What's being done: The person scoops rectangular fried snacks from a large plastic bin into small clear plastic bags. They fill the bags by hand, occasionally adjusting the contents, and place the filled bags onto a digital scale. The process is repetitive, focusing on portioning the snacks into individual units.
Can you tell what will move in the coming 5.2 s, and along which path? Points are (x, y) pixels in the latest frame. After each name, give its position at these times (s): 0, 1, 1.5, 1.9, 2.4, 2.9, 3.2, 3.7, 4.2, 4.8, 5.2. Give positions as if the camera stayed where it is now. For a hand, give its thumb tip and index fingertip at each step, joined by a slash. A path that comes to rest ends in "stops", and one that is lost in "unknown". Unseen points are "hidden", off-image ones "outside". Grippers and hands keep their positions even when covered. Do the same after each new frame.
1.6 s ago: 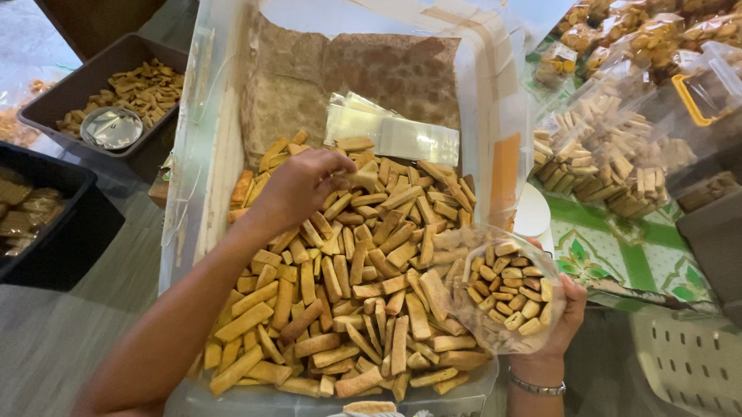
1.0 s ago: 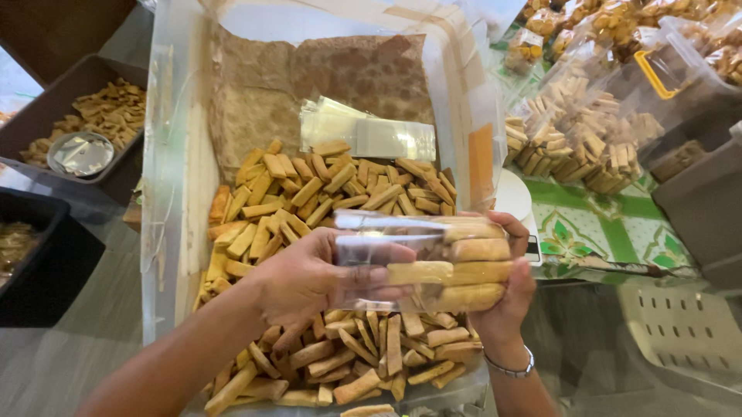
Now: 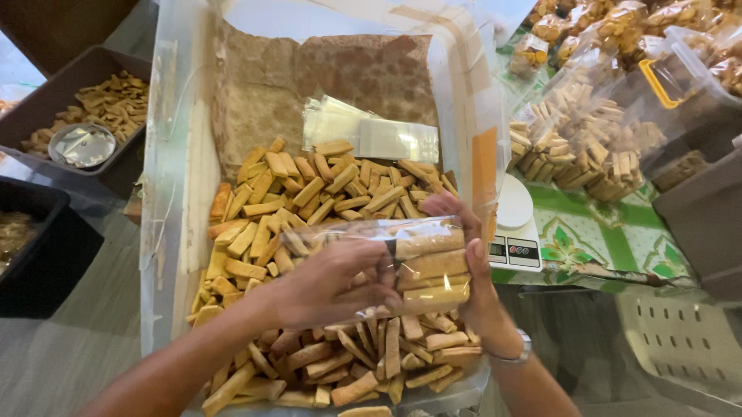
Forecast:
clear labeled bag of snacks: (415, 269) (430, 303) (399, 308) (452, 259) (445, 242) (447, 238) (446, 239) (448, 239) (443, 243) stops
handful of golden snack sticks: hidden hidden hidden hidden (289, 148) (262, 126) (276, 167) (272, 162) (271, 152) (305, 176) (313, 184)
left hand: (393, 300)/(379, 289) (359, 346)/(372, 320) (386, 302)/(380, 290) (295, 151)/(301, 151) (288, 128)/(300, 131) (286, 143)/(270, 121) (284, 192)/(281, 165) (275, 187)/(265, 165) (272, 170)/(258, 150) (315, 204)/(298, 180) (310, 201)/(304, 192)
right hand: (480, 239)/(449, 192) (469, 303)/(438, 244) (405, 356)/(421, 241) (448, 306)/(498, 215) (429, 279)/(480, 219) (431, 280)/(481, 220) (432, 279)/(483, 221) (432, 279)/(482, 221) (428, 282)/(481, 222) (422, 283)/(476, 220) (422, 284)/(476, 217)

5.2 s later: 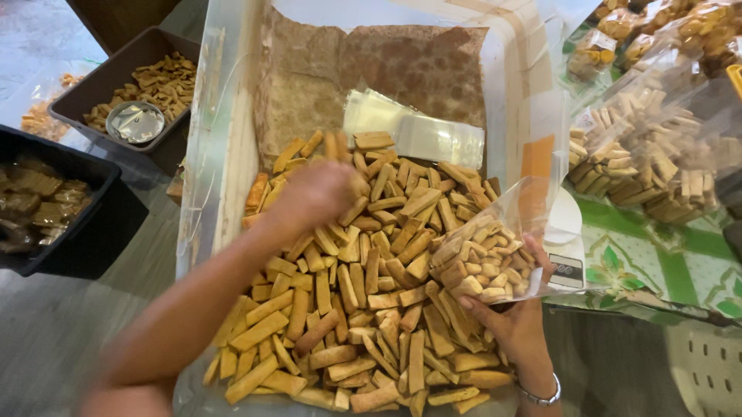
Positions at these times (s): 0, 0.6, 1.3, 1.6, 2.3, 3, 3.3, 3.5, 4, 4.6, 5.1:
clear labeled bag of snacks: (487, 258) (489, 258) (478, 257) (480, 262) (475, 285) (468, 265) (442, 259) (446, 256) (447, 257) (459, 275) (455, 278)
handful of golden snack sticks: (355, 183) (367, 170) (396, 192) (397, 188) (389, 184) (391, 194) (393, 193) (391, 199) (455, 177) (493, 239) (518, 281)
left hand: (351, 200)/(346, 190) (383, 191)/(372, 189) (391, 205)/(385, 174) (395, 201)/(398, 169) (405, 205)/(395, 168) (386, 214)/(398, 175) (388, 228)/(398, 191) (384, 225)/(392, 193) (434, 218)/(442, 168) (439, 279)/(432, 253) (453, 299)/(444, 272)
right hand: (461, 300)/(528, 235) (459, 303)/(523, 237) (450, 315)/(512, 242) (487, 333)/(521, 240) (472, 353)/(470, 240) (449, 316)/(507, 216) (438, 325)/(520, 211) (454, 331)/(509, 207) (438, 317)/(479, 218) (438, 320)/(474, 232) (439, 319)/(479, 231)

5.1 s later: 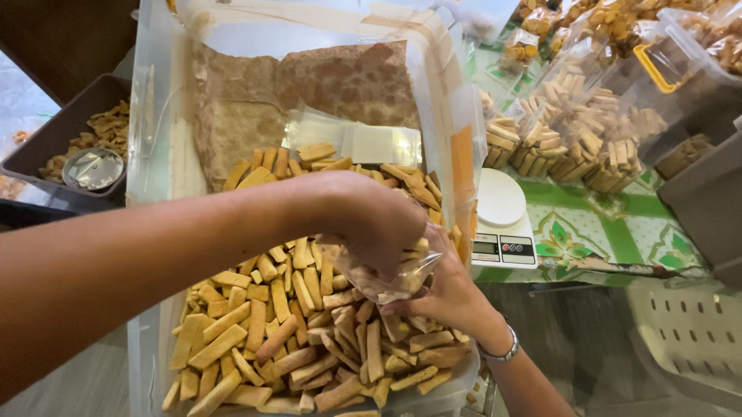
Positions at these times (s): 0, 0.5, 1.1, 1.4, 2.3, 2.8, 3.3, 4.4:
clear labeled bag of snacks: (394, 269) (398, 268) (403, 273) (412, 270) (396, 241) (366, 251) stops
handful of golden snack sticks: (412, 251) (396, 268) (400, 272) (405, 279) (381, 266) (366, 259) stops
left hand: (383, 285)/(376, 262) (399, 259)/(434, 246) (392, 241)/(404, 226) (391, 260)/(398, 245) (382, 289)/(390, 267) (365, 317)/(379, 242) (189, 258)/(169, 200) (189, 256)/(184, 246)
right hand: (385, 310)/(408, 221) (388, 314)/(404, 226) (389, 315)/(413, 226) (386, 316)/(414, 228) (521, 248)/(514, 225) (509, 256)/(506, 249) (506, 249)/(510, 252) (434, 299)/(449, 225)

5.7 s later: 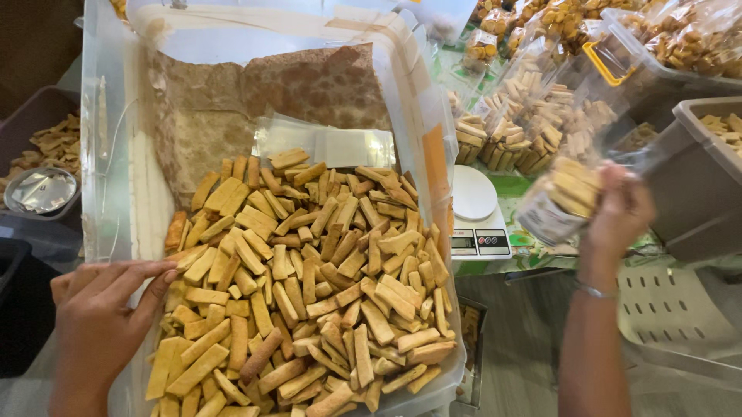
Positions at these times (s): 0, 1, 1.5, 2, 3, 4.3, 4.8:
clear labeled bag of snacks: (561, 199) (482, 178) (482, 178) (504, 177) (531, 185) stops
large translucent plastic bin of snacks: (276, 214) (276, 214) (276, 214) (276, 214) (293, 221) stops
handful of golden snack sticks: (574, 188) (488, 170) (488, 170) (512, 166) (544, 176) stops
left hand: (170, 278)/(164, 268) (170, 278)/(164, 268) (169, 276)/(164, 268) (168, 277)/(164, 264) (154, 361)/(134, 349) (236, 400)/(235, 375) (281, 388)/(282, 337)
right hand: (616, 169)/(612, 167) (549, 194)/(558, 189) (511, 185)/(536, 176) (535, 161)/(534, 164) outside outside/(382, 414) outside/(376, 412)

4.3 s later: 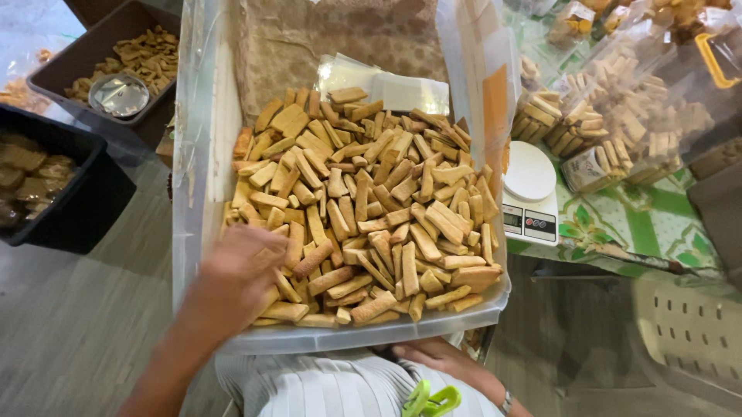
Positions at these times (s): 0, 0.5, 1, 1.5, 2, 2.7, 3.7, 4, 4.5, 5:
dark brown snack stick: (313, 258) (313, 258) (299, 251) (285, 244) (297, 262) (299, 271) (300, 283) (300, 282) (291, 204) (450, 161)
orange-brown snack stick: (242, 142) (242, 142) (242, 142) (242, 142) (242, 142) (242, 142) (249, 155) (257, 119) (352, 156) (443, 150)
left hand: (282, 269)/(285, 246) (318, 277)/(326, 233) (319, 298)/(327, 267) (282, 265)/(289, 225) (284, 252)/(304, 250) (294, 263)/(301, 260) (303, 289)/(313, 265) (301, 284)/(313, 263) (269, 194)/(282, 171) (357, 144)/(365, 124)
right hand: (403, 354)/(396, 344) (398, 349)/(392, 339) (416, 288)/(404, 273) (339, 255)/(335, 235) (274, 129)/(263, 124) (342, 129)/(337, 127) (267, 144)/(234, 140) (249, 121)/(244, 111) (382, 106)/(339, 128) (469, 138)/(448, 128)

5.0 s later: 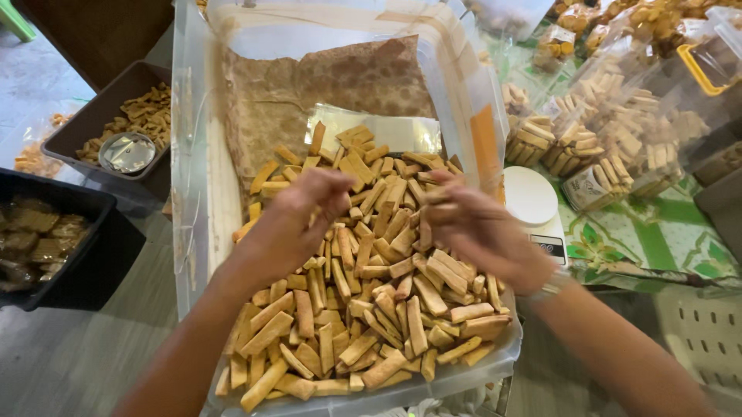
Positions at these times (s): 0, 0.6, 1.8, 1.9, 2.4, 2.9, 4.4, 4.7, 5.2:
toasted flat snack piece: hidden hidden hidden hidden (314, 188) (408, 251) (471, 248) (561, 250) hidden
left hand: (349, 210)/(356, 187) (301, 219)/(292, 199) (285, 202)/(293, 195) (280, 200)/(295, 183) (308, 193)/(306, 183) (385, 254)/(390, 243) (449, 275)/(468, 238) (466, 370)/(494, 345) (406, 305)/(430, 267)
right hand: (461, 191)/(440, 180) (518, 334)/(514, 336) (463, 367)/(462, 355) (465, 366)/(464, 353) (542, 304)/(555, 302) (445, 265)/(434, 227) (467, 261)/(472, 240) (552, 267)/(557, 263) (506, 322)/(506, 328)

